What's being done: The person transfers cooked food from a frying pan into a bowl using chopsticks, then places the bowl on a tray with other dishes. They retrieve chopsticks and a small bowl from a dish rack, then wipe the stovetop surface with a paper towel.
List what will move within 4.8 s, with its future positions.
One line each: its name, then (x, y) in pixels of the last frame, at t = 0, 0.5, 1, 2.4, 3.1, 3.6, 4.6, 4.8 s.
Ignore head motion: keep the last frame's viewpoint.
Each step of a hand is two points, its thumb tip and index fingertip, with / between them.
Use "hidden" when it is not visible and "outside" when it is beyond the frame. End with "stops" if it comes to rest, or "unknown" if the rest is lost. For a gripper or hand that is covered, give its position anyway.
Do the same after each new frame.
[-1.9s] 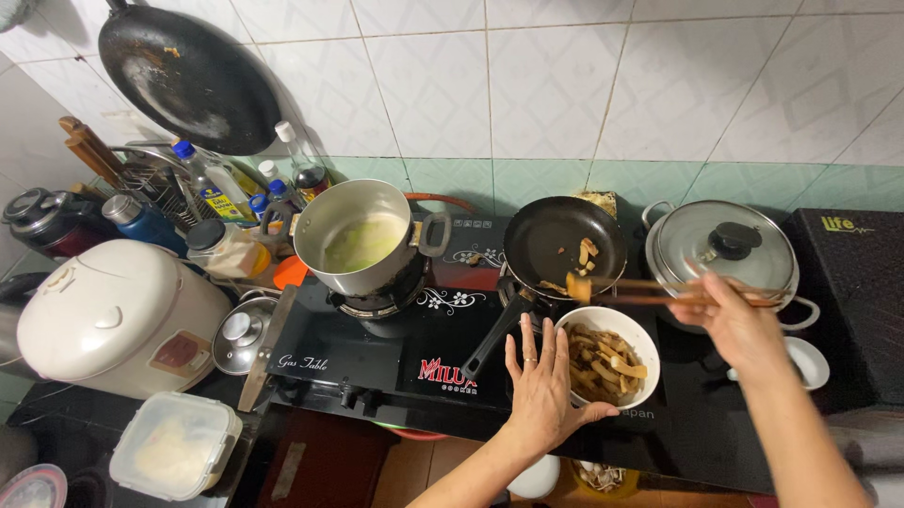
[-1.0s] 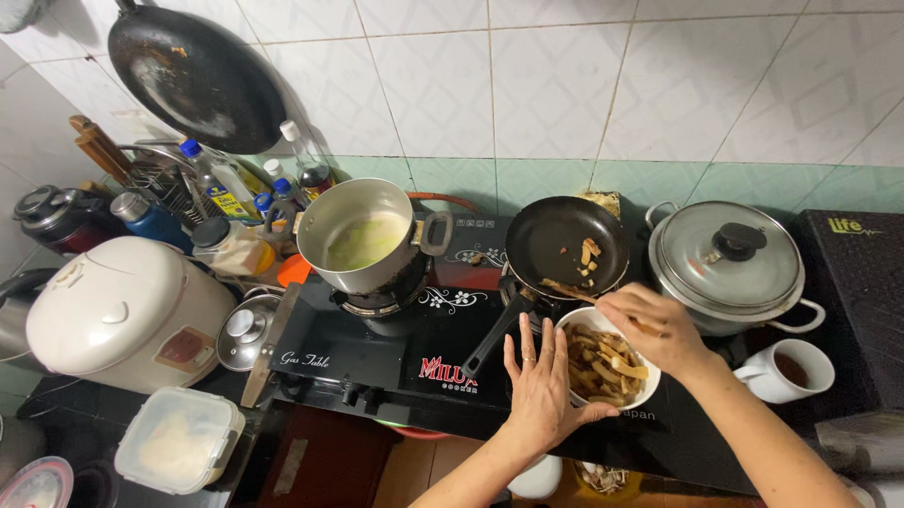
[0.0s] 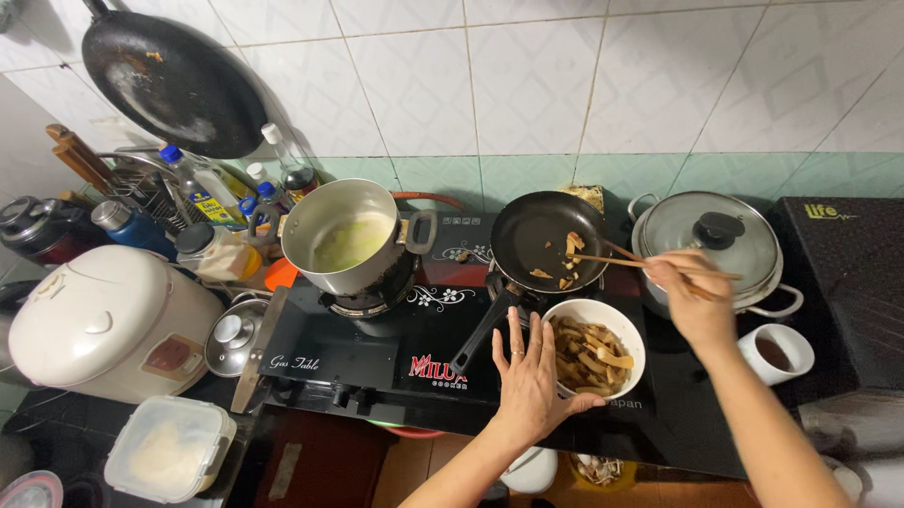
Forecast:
brown wooden chopsticks: (657, 267) (621, 287) (714, 337) (620, 299) (676, 290) (658, 279) (639, 279) (616, 301)
right hand: (657, 269)/(655, 265) (612, 285)/(612, 281) (703, 332)/(690, 325) (616, 304)/(619, 294) (691, 280)/(673, 282) (650, 264)/(644, 265) (634, 274)/(638, 286) (610, 318)/(602, 304)

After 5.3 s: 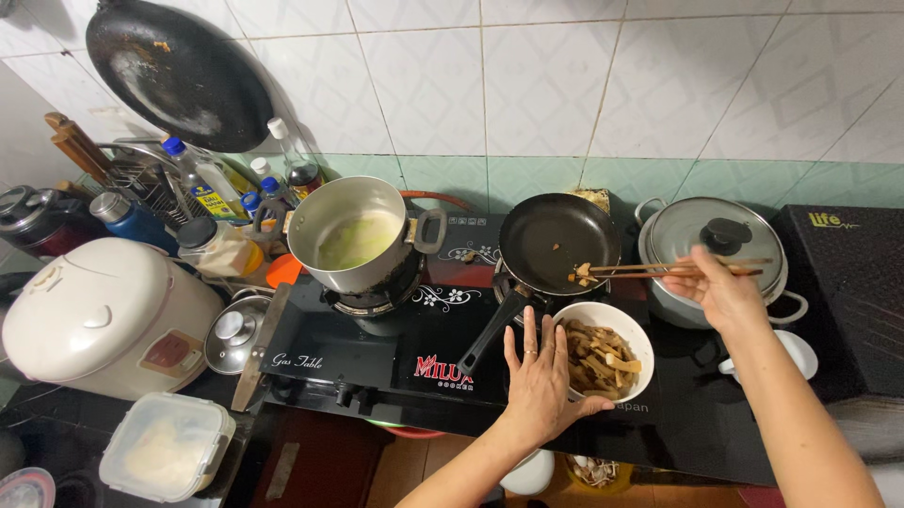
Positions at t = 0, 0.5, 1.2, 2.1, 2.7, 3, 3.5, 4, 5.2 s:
brown wooden chopsticks: (678, 270) (692, 277) (639, 282) (714, 294) (625, 287) (665, 295) (811, 354) (712, 401) outside
white bowl of fried strips: (602, 354) (602, 354) (602, 354) (602, 354) (602, 354) (602, 354) (602, 358) (609, 357) outside
left hand: (612, 412)/(553, 328) (612, 412)/(553, 328) (611, 413)/(552, 327) (613, 410)/(553, 326) (597, 387)/(545, 330) (594, 382)/(541, 332) (589, 380)/(538, 332) (587, 380)/(547, 330) outside
right hand: (697, 249)/(682, 260) (708, 258)/(687, 267) (626, 280)/(628, 277) (728, 268)/(709, 285) (613, 285)/(614, 280) (667, 287)/(661, 286) (843, 314)/(808, 322) (646, 362)/(640, 339) outside

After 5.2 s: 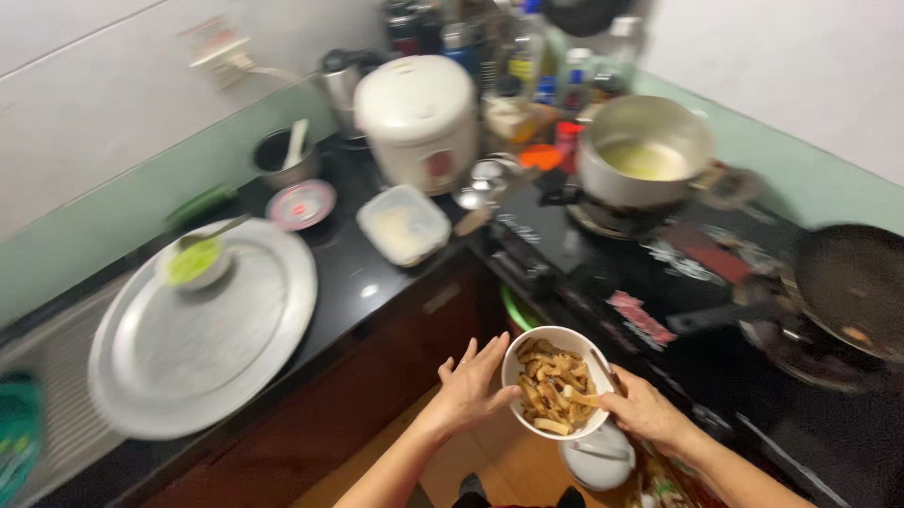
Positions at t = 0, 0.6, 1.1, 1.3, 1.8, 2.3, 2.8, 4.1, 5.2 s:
brown wooden chopsticks: (621, 391) (408, 329) (314, 323) (293, 316) (270, 308) (263, 307) (242, 295) (73, 372) outside
white bowl of fried strips: (557, 382) (359, 360) (230, 348) (213, 342) (198, 333) (196, 334) (219, 325) (229, 321) (229, 321)
left hand: (516, 395)/(502, 337) (312, 397)/(268, 365) (170, 387)/(136, 369) (152, 375)/(121, 361) (158, 349)/(119, 349) (191, 347)/(126, 349) (200, 337)/(132, 341) (19, 364)/(52, 350) outside
right hand: (598, 399)/(585, 379) (381, 346)/(374, 335) (242, 327)/(242, 327) (221, 321)/(227, 325) (199, 313)/(201, 318) (196, 316)/(201, 318) (220, 307)/(223, 304) (53, 384)/(7, 389) outside

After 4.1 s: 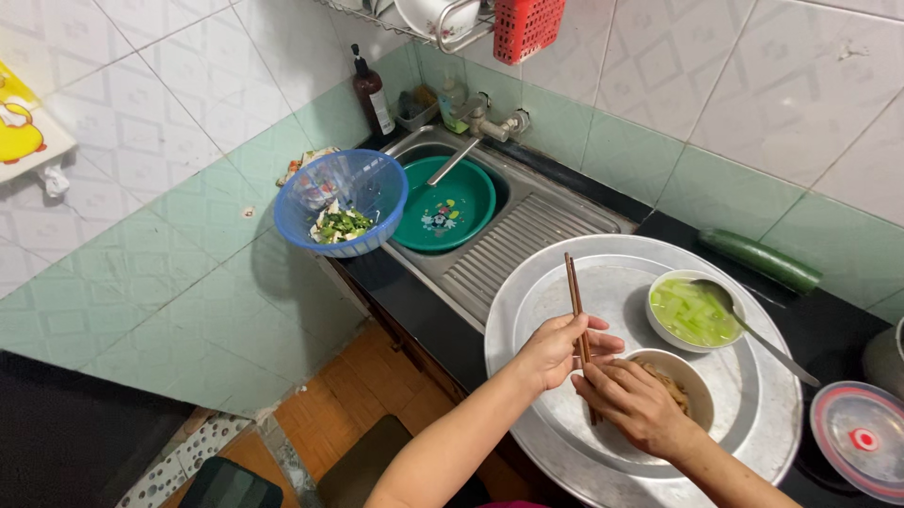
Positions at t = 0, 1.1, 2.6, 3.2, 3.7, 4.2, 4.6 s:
brown wooden chopsticks: (581, 336) (436, 203) hidden hidden hidden hidden hidden
left hand: (582, 309)/(605, 325) (431, 233)/(428, 205) (431, 36)/outside outside outside outside outside
right hand: (594, 408)/(578, 376) (461, 264)/(456, 237) (446, 1)/outside outside outside outside outside

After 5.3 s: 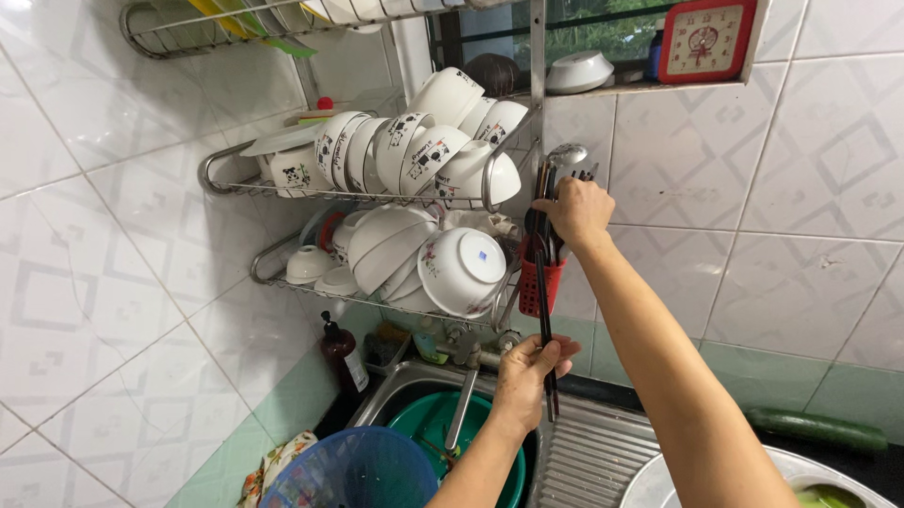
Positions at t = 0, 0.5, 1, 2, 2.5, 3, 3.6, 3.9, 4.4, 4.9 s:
bunch of black chopsticks: (545, 317) (555, 329) (552, 326) (542, 332) (545, 327) (573, 330) (666, 427) (706, 479) outside outside
left hand: (557, 344)/(566, 343) (566, 341)/(575, 340) (559, 334)/(570, 334) (549, 341)/(561, 342) (552, 338)/(563, 336) (581, 334)/(592, 325) (670, 435)/(685, 422) (685, 498)/(693, 463) outside outside
right hand: (538, 206)/(561, 202) (571, 180)/(577, 185) (594, 191)/(597, 191) (572, 198)/(576, 207) (610, 174)/(610, 180) (645, 254)/(647, 258) (677, 379)/(670, 370) (726, 461)/(736, 433) outside outside

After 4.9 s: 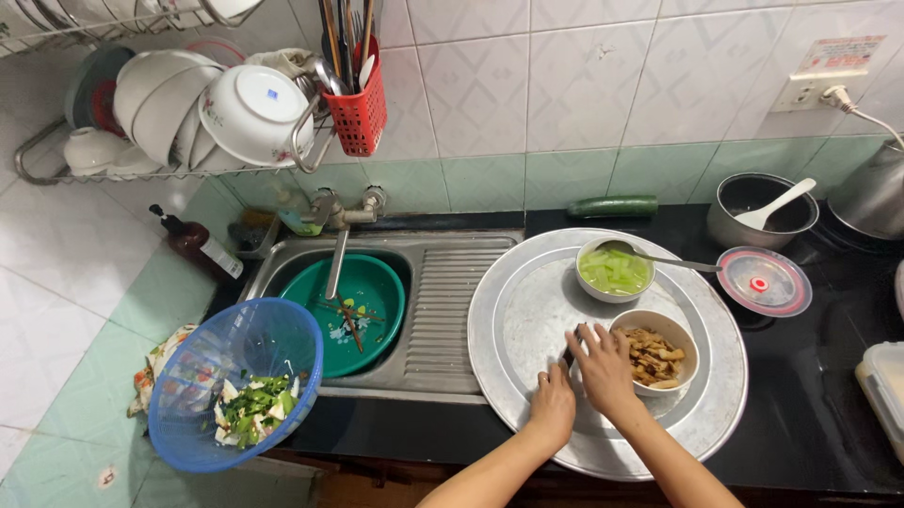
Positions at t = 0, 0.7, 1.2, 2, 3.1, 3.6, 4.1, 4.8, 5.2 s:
bunch of black chopsticks: (569, 364) (590, 390) (593, 418) (596, 402) hidden hidden hidden hidden hidden
left hand: (561, 398)/(559, 361) (587, 423)/(576, 408) (592, 425)/(578, 413) (503, 361)/(489, 316) (135, 126)/(50, 63) (22, 58)/outside outside (19, 9)/outside outside
right hand: (585, 365)/(572, 333) (590, 374)/(592, 368) (596, 381)/(601, 380) (556, 391)/(545, 360) (160, 106)/(102, 60) (1, 28)/outside (6, 23)/outside (20, 25)/outside (19, 31)/outside

